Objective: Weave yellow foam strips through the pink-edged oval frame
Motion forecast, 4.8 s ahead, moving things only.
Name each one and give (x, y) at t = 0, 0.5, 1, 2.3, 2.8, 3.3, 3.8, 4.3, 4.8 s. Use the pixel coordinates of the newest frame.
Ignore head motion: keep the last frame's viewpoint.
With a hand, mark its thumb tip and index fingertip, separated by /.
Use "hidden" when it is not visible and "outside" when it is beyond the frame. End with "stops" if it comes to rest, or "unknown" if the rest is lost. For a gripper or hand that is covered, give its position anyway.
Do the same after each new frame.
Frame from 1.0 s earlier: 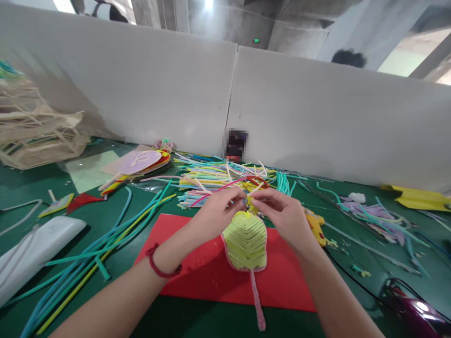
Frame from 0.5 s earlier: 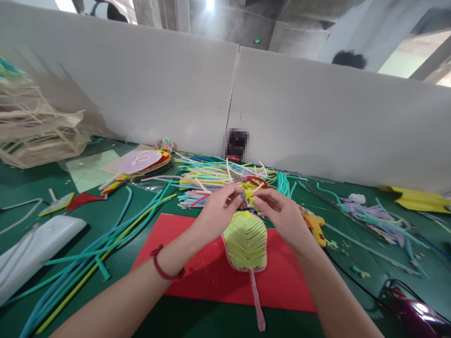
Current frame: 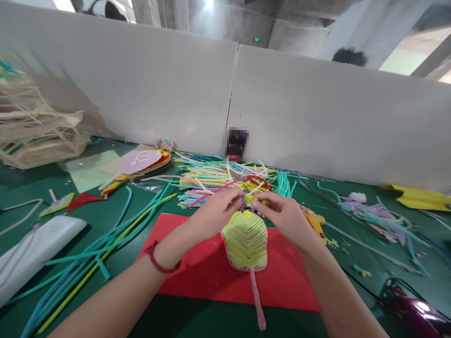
small yellow strip: (249, 199) (249, 200) (250, 202) (246, 191) (252, 189) (249, 191) (245, 190) stops
left hand: (244, 199)/(244, 207) (244, 204)/(246, 207) (244, 200)/(246, 208) (238, 191)/(239, 197) (244, 199)/(245, 201) (245, 200)/(247, 209) (251, 201)/(247, 205) (254, 203)/(248, 204) (250, 199)/(243, 200)
right hand: (252, 203)/(250, 202) (250, 205)/(249, 205) (250, 206)/(249, 208) (246, 201)/(248, 199) (247, 203)/(249, 206) (252, 198)/(250, 205) (252, 199)/(250, 207) (252, 202)/(252, 210) (248, 203)/(250, 211)

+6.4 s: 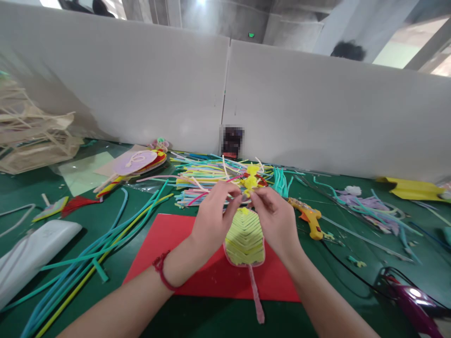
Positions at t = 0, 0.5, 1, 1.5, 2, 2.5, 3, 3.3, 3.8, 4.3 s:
small yellow strip: (251, 179) (257, 182) (256, 181) (260, 181) (254, 183) (257, 185) (255, 185) (254, 192) (249, 198) (248, 193)
left hand: (240, 196)/(243, 198) (247, 197)/(246, 206) (238, 200)/(242, 203) (246, 195)/(243, 207) (239, 192)/(235, 204) (241, 196)/(237, 207) (235, 200)/(237, 208) (241, 209)/(238, 220) (247, 216)/(241, 223) (245, 204)/(242, 217)
right hand: (251, 194)/(247, 199) (253, 196)/(249, 201) (255, 193)/(251, 197) (254, 196)/(252, 198) (247, 192)/(246, 200) (247, 193)/(246, 200) (248, 191)/(250, 204) (251, 199)/(255, 213) (247, 209)/(254, 222) (247, 205)/(252, 218)

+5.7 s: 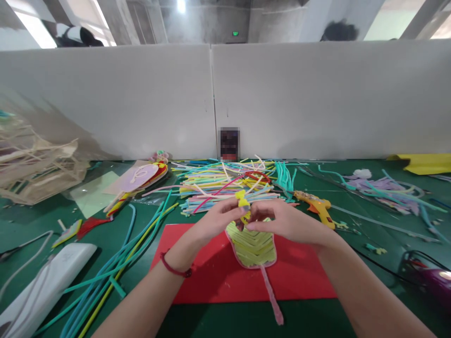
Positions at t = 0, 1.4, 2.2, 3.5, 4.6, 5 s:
left hand: (249, 209)/(249, 216) (233, 192)/(239, 194) (248, 206)/(248, 220) (241, 200)/(242, 215) (239, 193)/(240, 209) (242, 196)/(243, 207)
right hand: (247, 225)/(249, 227) (261, 210)/(263, 213) (253, 202)/(256, 205) (249, 200)/(242, 195) (251, 199)/(240, 195) (247, 202)/(245, 200)

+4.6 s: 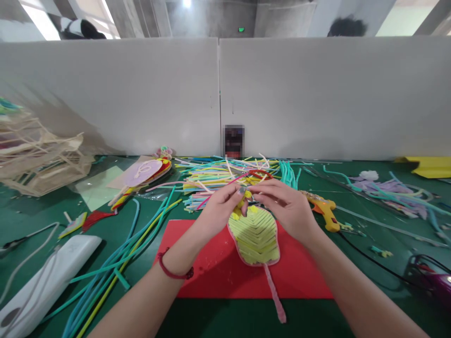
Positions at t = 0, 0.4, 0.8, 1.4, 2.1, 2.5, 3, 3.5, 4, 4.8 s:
left hand: (245, 190)/(245, 206) (247, 193)/(248, 205) (253, 199)/(250, 199) (242, 190)/(245, 194) (249, 194)/(248, 200) (253, 197)/(249, 203) (253, 198)/(251, 202) (247, 194)/(248, 199) (247, 202)/(249, 208) (244, 199)/(247, 198)
right hand: (257, 197)/(246, 192) (253, 199)/(250, 197) (258, 197)/(251, 198) (256, 193)/(256, 194) (261, 195)/(256, 190) (263, 194)/(257, 192) (263, 195)/(259, 196) (261, 193)/(257, 192) (251, 198)/(254, 211) (250, 195)/(250, 210)

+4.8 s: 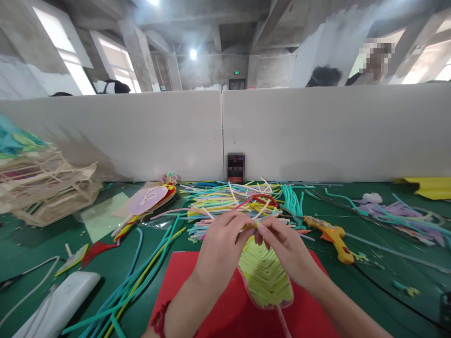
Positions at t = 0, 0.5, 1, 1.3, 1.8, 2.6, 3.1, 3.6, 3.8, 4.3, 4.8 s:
small yellow strip: (254, 225) (255, 225) (255, 226) (249, 225) (254, 226) (257, 223) (258, 228) (255, 228) (257, 232) (258, 236) (260, 226)
left hand: (253, 229)/(256, 228) (251, 230)/(253, 230) (250, 229)/(252, 227) (253, 227)/(256, 217) (249, 227)/(252, 225) (247, 225)/(252, 219) (254, 230)/(253, 232) (254, 231)/(255, 226) (254, 231)/(257, 235) (254, 235)/(259, 242) (254, 232)/(255, 238)

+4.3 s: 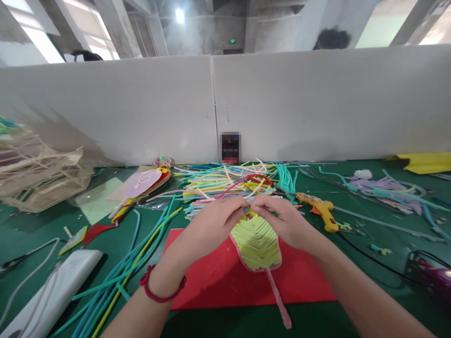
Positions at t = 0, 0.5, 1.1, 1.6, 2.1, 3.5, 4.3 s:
small yellow strip: (248, 211) (250, 202) (248, 197) (246, 201) (248, 206) (245, 192) (246, 192)
left hand: (244, 210)/(249, 217) (244, 208)/(246, 213) (241, 200)/(244, 194) (240, 203)/(242, 199) (244, 208)/(246, 206) (242, 207)/(243, 208) (244, 209)/(245, 212)
right hand: (253, 208)/(254, 218) (251, 201)/(252, 214) (253, 199)/(253, 207) (250, 202)/(248, 210) (251, 207)/(249, 215) (254, 202)/(251, 208) (256, 199)/(255, 206)

